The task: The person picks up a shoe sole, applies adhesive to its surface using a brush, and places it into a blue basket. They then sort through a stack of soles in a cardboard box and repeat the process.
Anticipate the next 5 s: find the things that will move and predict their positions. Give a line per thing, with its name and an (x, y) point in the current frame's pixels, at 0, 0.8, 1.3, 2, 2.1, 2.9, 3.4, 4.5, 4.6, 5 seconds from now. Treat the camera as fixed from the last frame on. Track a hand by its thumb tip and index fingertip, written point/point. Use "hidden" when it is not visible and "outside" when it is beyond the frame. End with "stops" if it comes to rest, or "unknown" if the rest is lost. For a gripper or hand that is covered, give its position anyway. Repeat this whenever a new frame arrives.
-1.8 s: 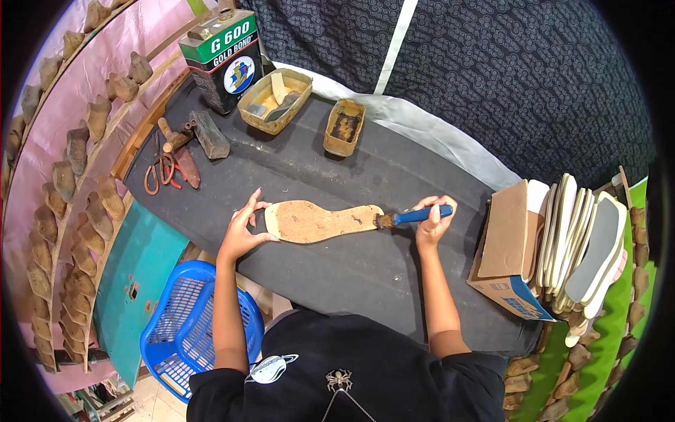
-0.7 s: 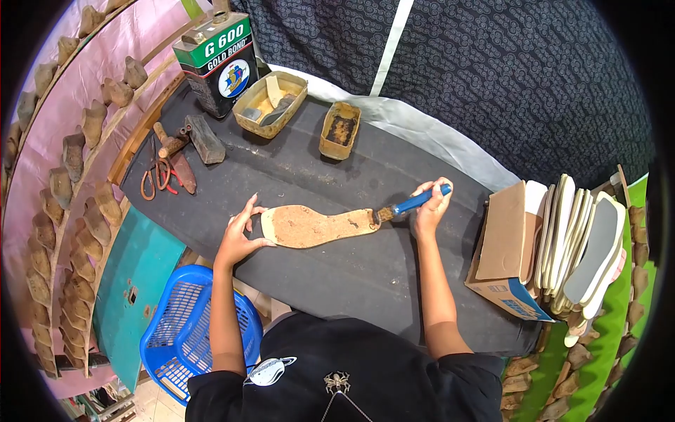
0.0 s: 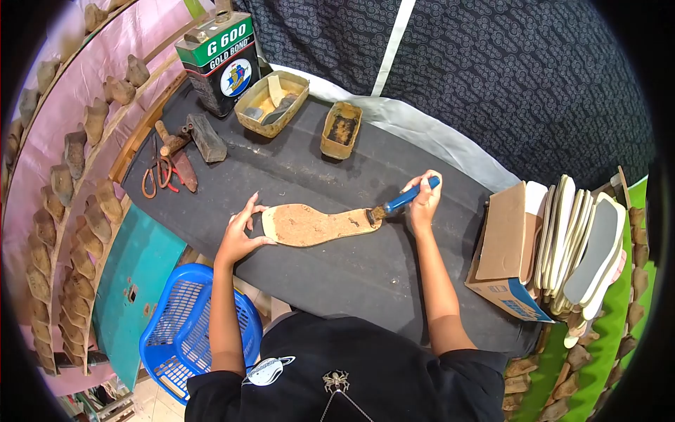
tan sole with cream toe tip: (317, 225) (320, 226) (319, 225) (316, 226) (314, 227) (261, 236) (248, 261) (162, 316) (170, 318) (191, 316)
blue-handled glue brush: (405, 198) (408, 198) (414, 202) (419, 165) (414, 156) (354, 133) (352, 141) stops
left hand: (275, 246)/(256, 192) (275, 246)/(257, 193) (275, 246)/(257, 193) (271, 243)/(246, 189) (272, 243)/(245, 188) (203, 202)/(205, 180) (186, 216)/(195, 204) (174, 331)/(176, 318) (185, 331)/(185, 320) (205, 325)/(201, 320)
right hand: (426, 176)/(424, 174) (435, 177)/(432, 175) (439, 182)/(436, 180) (450, 171)/(448, 167) (443, 162)/(443, 158) (355, 135)/(367, 126) (351, 160)/(383, 136) (199, 332)/(176, 297) (201, 335)/(182, 303) (214, 338)/(200, 308)

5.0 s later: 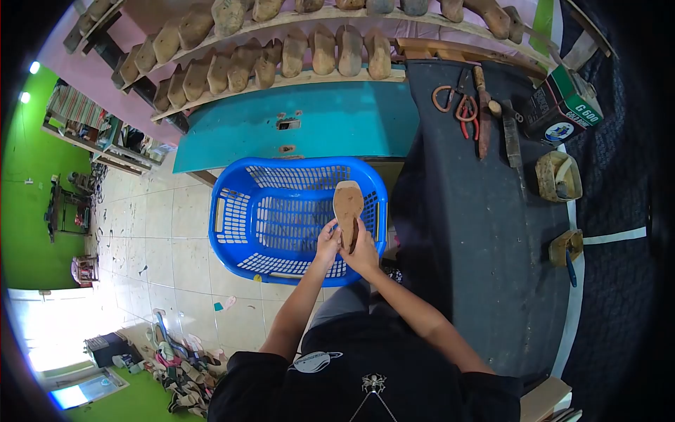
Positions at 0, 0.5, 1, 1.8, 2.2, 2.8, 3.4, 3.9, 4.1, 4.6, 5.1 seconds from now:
tan sole with cream toe tip: (348, 213) (338, 220) (344, 220) (343, 221) (387, 230) hidden hidden hidden hidden hidden hidden
left hand: (339, 228)/(338, 219) (330, 227)/(330, 221) (338, 226)/(337, 220) (334, 227)/(330, 219) (428, 201)/(431, 188) (546, 385)/(555, 383) (552, 421)/(553, 417) outside outside outside unknown
right hand: (341, 248)/(363, 218) (369, 235)/(389, 220) (377, 229)/(383, 226) (362, 236)/(367, 220) (443, 248)/(461, 237) (523, 420)/outside outside outside outside outside outside

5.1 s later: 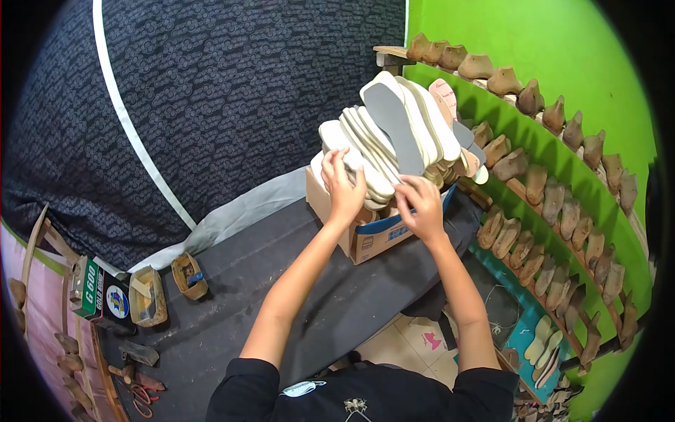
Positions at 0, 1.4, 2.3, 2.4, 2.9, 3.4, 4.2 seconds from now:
tan square-toed sole: hidden (374, 133) (371, 135) (367, 134) (354, 150) (366, 152) (336, 187)
stack of white and grey soles: (392, 137) (411, 128) (413, 126) (412, 126) (411, 127) (412, 126) (405, 129)
left hand: (360, 169)/(344, 149) (397, 142)/(369, 131) (364, 136)/(368, 130) (362, 136)/(367, 130) (334, 142)/(339, 139) (341, 126)/(369, 128) (307, 175)/(342, 166)
right hand: (402, 196)/(400, 185) (412, 152)/(427, 142) (398, 164)/(420, 135) (398, 166)/(417, 136) (396, 161)/(417, 135) (394, 158)/(418, 134) (389, 166)/(409, 140)

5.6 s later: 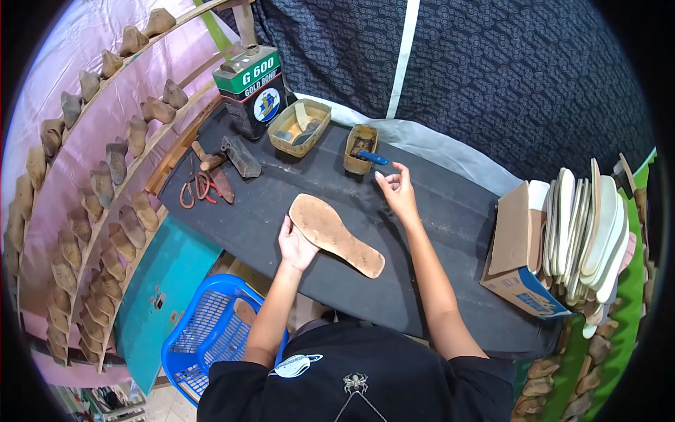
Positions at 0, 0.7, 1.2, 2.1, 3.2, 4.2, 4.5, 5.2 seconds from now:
blue-handled glue brush: (369, 157) (372, 155) (376, 151) (378, 151) (374, 237) (384, 239) (388, 233) (391, 241)
tan square-toed sole: (333, 235) (331, 236) (354, 235) (359, 242) (360, 237) (363, 236) (373, 230) (375, 231)
left hand: (287, 216)/(312, 203) (283, 202)/(303, 194) (311, 202)/(332, 198) (315, 211)/(324, 214) (319, 218)/(324, 226) (319, 224)/(320, 229) (335, 216)/(335, 220) (331, 215)/(333, 221)
right hand: (376, 176)/(393, 165) (372, 153)/(378, 152) (379, 158)/(383, 148) (384, 152)/(387, 146) (401, 228)/(391, 227) (393, 233)/(401, 228) (398, 227)/(403, 223) (391, 238)/(398, 234)

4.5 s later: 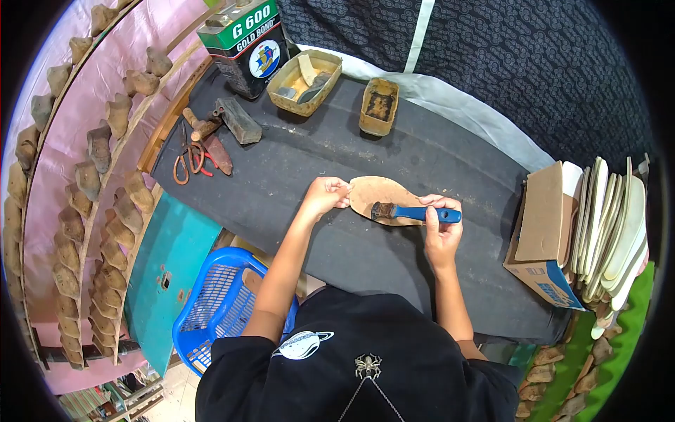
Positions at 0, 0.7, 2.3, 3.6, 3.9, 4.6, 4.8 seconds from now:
blue-handled glue brush: (416, 213) (419, 224) (442, 213) (413, 190) (448, 194) (438, 186) (435, 174)
right hand: (428, 209)/(435, 203) (420, 221)/(429, 217) (448, 205)/(453, 206) (422, 179)/(424, 180) (458, 179)/(459, 182) (448, 172)/(449, 174) (445, 159)/(445, 161)

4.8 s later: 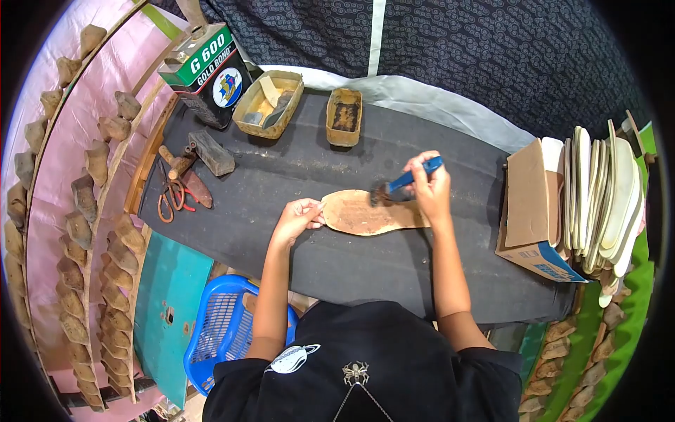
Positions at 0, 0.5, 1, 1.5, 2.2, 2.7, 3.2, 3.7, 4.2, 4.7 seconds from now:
blue-handled glue brush: (406, 178) (412, 170) (363, 114) (379, 110) (413, 228) (402, 225) (406, 212) (440, 206) (412, 189) (410, 190)
right hand: (414, 161)/(415, 163) (417, 149)/(419, 153) (360, 110)/(369, 108) (381, 108)/(386, 104) (418, 223)/(422, 222) (408, 220)/(412, 218) (413, 200)/(416, 202) (446, 190)/(445, 194) (425, 174)/(425, 174) (423, 170)/(422, 173)

